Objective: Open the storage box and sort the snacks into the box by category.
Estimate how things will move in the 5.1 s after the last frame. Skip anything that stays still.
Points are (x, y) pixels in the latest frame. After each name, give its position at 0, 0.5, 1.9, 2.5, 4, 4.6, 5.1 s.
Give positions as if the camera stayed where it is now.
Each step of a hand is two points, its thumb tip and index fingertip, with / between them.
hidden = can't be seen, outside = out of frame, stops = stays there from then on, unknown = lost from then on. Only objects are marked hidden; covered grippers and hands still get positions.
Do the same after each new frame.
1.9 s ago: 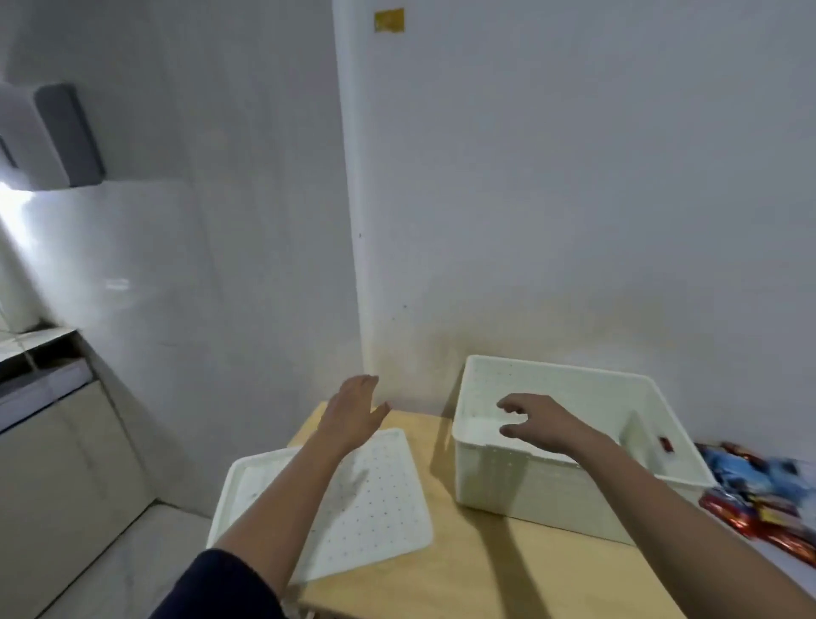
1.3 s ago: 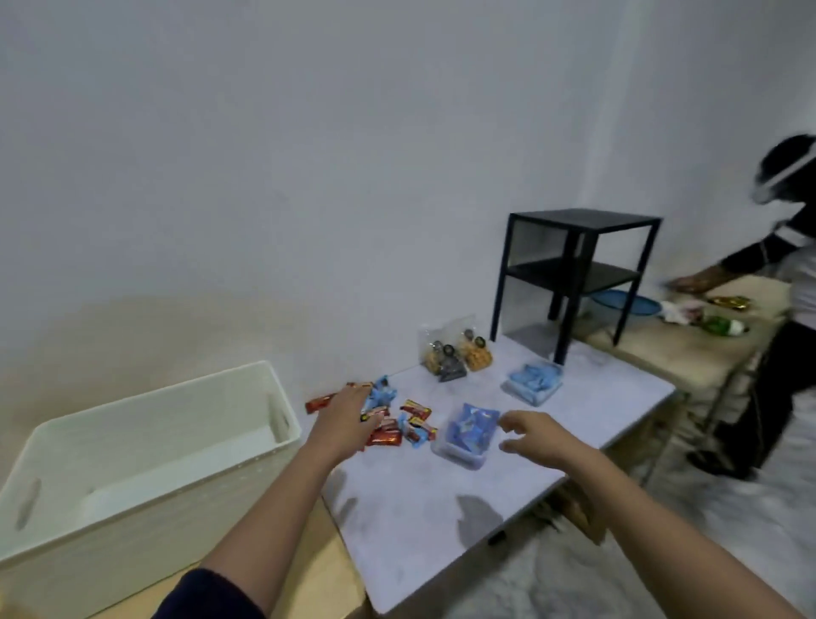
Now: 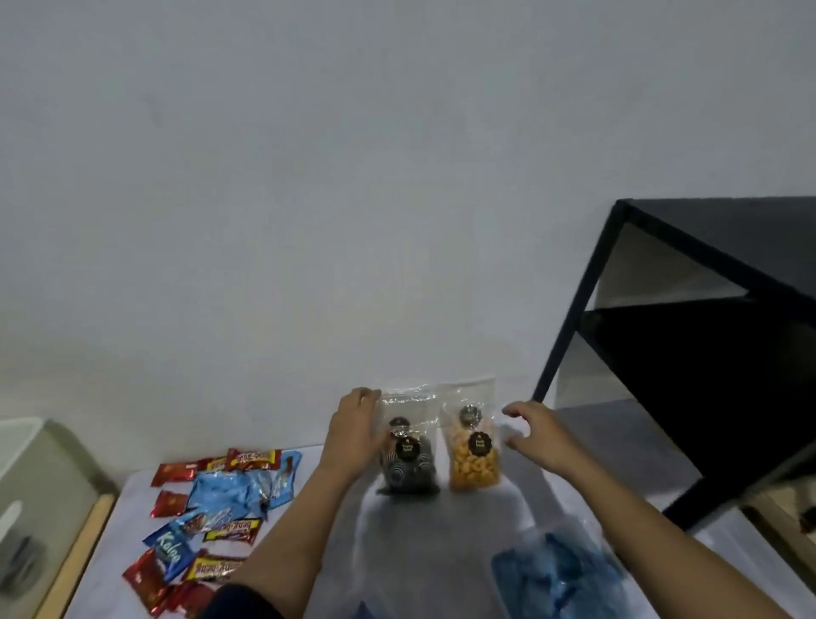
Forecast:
clear pouch of dark snacks: (408, 453) (409, 453) (143, 451) outside hidden hidden hidden
clear pouch of orange snacks: (474, 449) (475, 445) (203, 483) outside outside stops
left hand: (390, 421)/(378, 387) (398, 415)/(369, 393) (99, 369)/(106, 362) outside outside (260, 436)/(267, 411) (389, 409)/(397, 389)
right hand: (507, 441)/(502, 412) (491, 421)/(491, 393) (245, 415)/(238, 435) outside (2, 456)/(12, 442) (373, 478)/(378, 450) (508, 415)/(502, 399)

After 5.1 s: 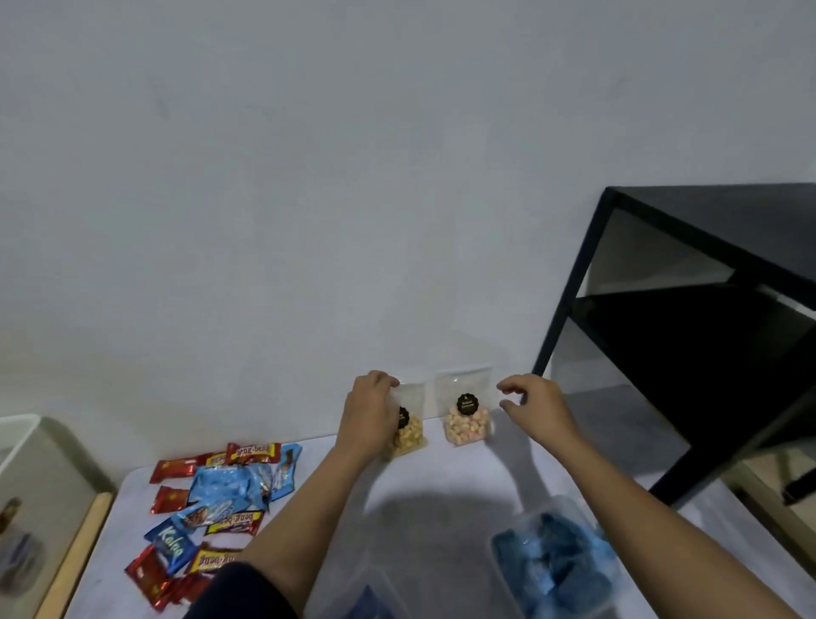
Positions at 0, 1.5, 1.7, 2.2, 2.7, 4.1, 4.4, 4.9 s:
clear pouch of pale yellow snacks: (407, 424) (335, 416) (222, 406) outside outside outside outside outside
clear pouch of pastel snacks: (467, 412) (423, 417) (337, 421) outside outside outside outside outside
left hand: (387, 400)/(394, 379) (306, 373)/(309, 373) (181, 360)/(184, 357) outside outside outside outside outside
right hand: (503, 401)/(497, 387) (438, 370)/(433, 368) (350, 372)/(344, 370) outside outside outside outside outside

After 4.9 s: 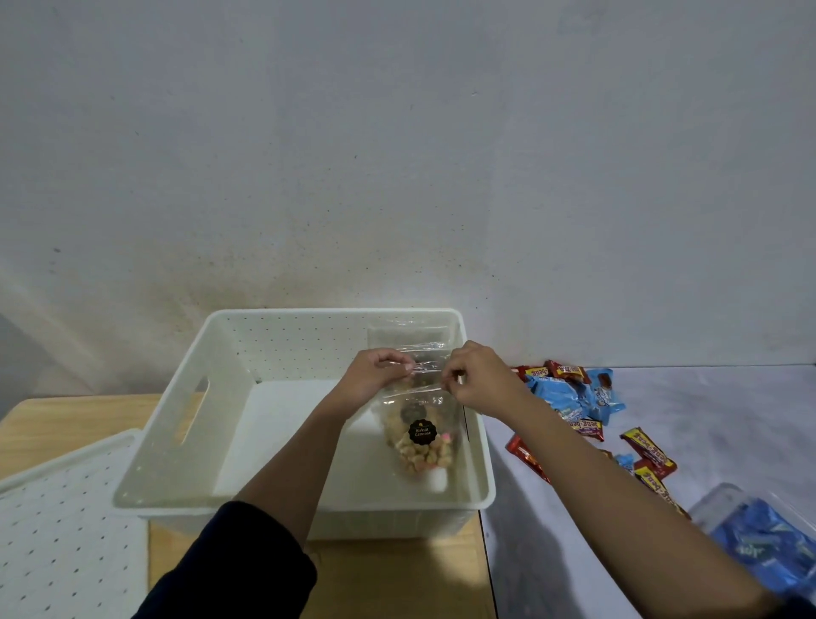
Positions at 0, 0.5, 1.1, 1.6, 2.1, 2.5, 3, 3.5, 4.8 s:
clear tub of dark blue packets: (759, 542) (759, 542) (759, 542) (766, 565) (770, 559) (773, 524) (741, 517) (769, 551) (790, 508)
clear tub of light blue packets: outside outside outside outside outside outside outside (810, 523) (796, 463)
left hand: (413, 369)/(414, 365) (403, 365)/(409, 362) (663, 399)/(661, 392) (803, 615)/(736, 503) outside/(722, 503) outside/(733, 504) (801, 599)/(716, 496) (800, 595)/(750, 510) (759, 439)/(753, 420)
right hand: (448, 380)/(441, 388) (452, 377)/(439, 378) (759, 452)/(731, 435) outside outside outside outside outside outside

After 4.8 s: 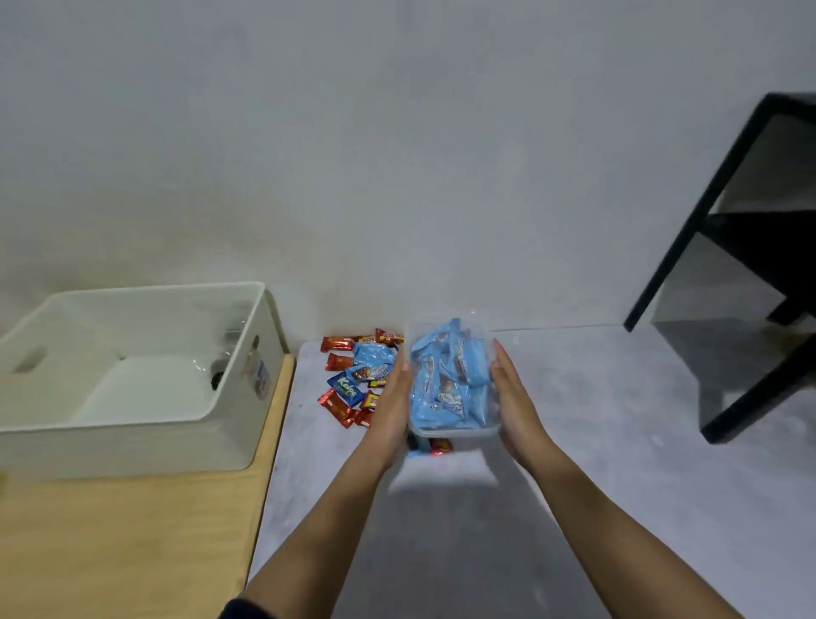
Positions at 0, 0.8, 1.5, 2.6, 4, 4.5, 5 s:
clear tub of dark blue packets: (451, 415) (75, 357) (138, 417) (128, 391) stops
clear tub of light blue packets: (451, 378) (71, 321) (147, 376) (104, 368) stops
large handful of blue and red wrapped candies: (358, 373) (358, 373) (358, 373) (358, 373) (358, 373) (367, 371) (371, 362)
handful of blue and red wrapped candies: hidden hidden hidden hidden (409, 424) (418, 408) (417, 369)
left hand: (414, 358)/(430, 348) (3, 305)/(23, 288) (90, 351)/(101, 334) (9, 326)/(32, 309) (350, 368)/(346, 340) (370, 417)/(355, 377) (371, 378)/(364, 341)
right hand: (486, 357)/(478, 337) (85, 306)/(105, 285) (151, 367)/(181, 343) (129, 365)/(161, 335) (397, 376)/(435, 348) (392, 423)/(425, 382) (393, 385)/(410, 342)

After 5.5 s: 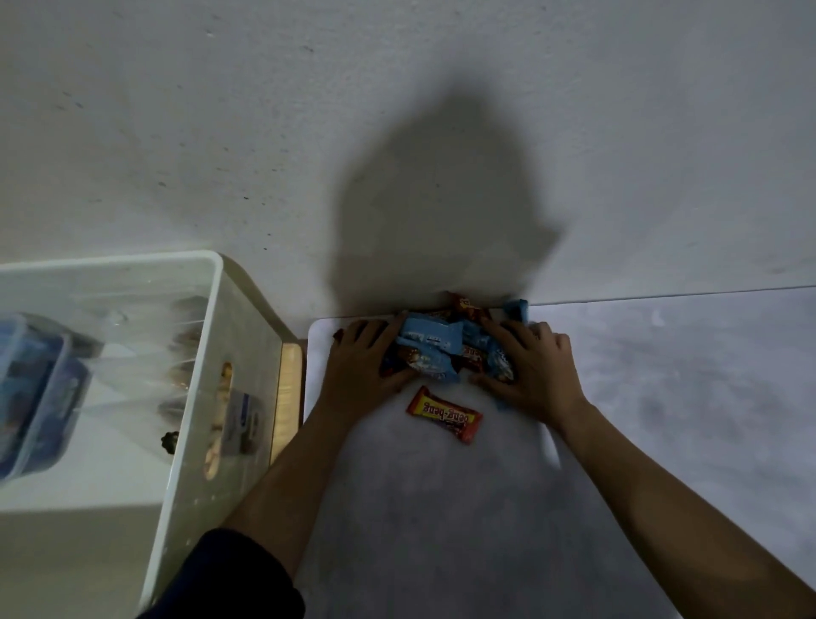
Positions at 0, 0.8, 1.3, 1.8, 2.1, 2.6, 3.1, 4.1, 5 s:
large handful of blue and red wrapped candies: (414, 345) (424, 336) (192, 301) (5, 349) (43, 433) (78, 474) stops
handful of blue and red wrapped candies: (500, 351) (586, 363) (381, 337) (94, 366) (128, 430) (145, 478) stops
small bunch of blue and red candy bars: hidden (427, 389) (427, 389) (427, 389) (427, 389) (427, 389) (427, 389) (441, 348) (433, 349)
small bunch of red, yellow and blue candy bars: hidden (503, 358) (503, 358) (503, 358) (503, 358) (503, 358) (503, 358) (484, 342) (494, 362)
left hand: (418, 362)/(401, 315) (426, 369)/(394, 317) (82, 381)/(3, 275) outside outside outside (403, 376)/(408, 322) (457, 363)/(440, 320) (440, 360)/(434, 329)
right hand: (473, 371)/(486, 324) (561, 373)/(576, 346) (254, 401)/(248, 354) outside outside outside (502, 412)/(500, 373) (472, 352)/(483, 318) (482, 380)/(506, 340)

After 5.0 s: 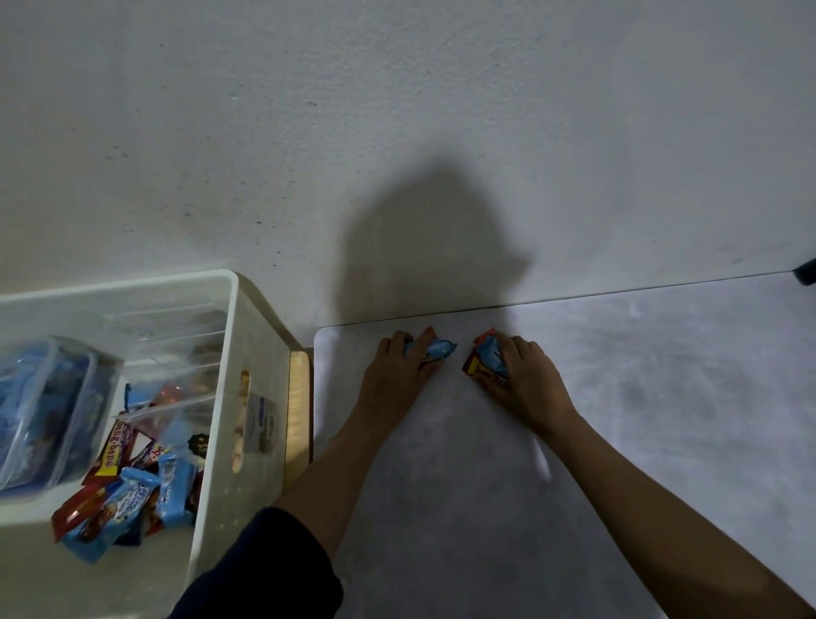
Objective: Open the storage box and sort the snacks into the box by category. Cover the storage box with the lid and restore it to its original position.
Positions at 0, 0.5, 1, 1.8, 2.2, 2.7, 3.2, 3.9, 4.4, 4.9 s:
small bunch of blue and red candy bars: (430, 350) (431, 356) (438, 352) outside outside (4, 471) hidden hidden hidden hidden
small bunch of red, yellow and blue candy bars: (487, 359) (497, 357) (513, 363) (38, 387) (22, 427) (50, 485) hidden hidden hidden hidden
left hand: (436, 359)/(430, 332) (442, 367)/(431, 334) (448, 373)/(439, 339) outside outside outside/(20, 424) outside outside outside outside
right hand: (476, 376)/(497, 338) (481, 371)/(506, 332) (493, 381)/(511, 340) (12, 424)/(50, 335) outside/(31, 390) (21, 465)/(50, 413) outside outside outside outside

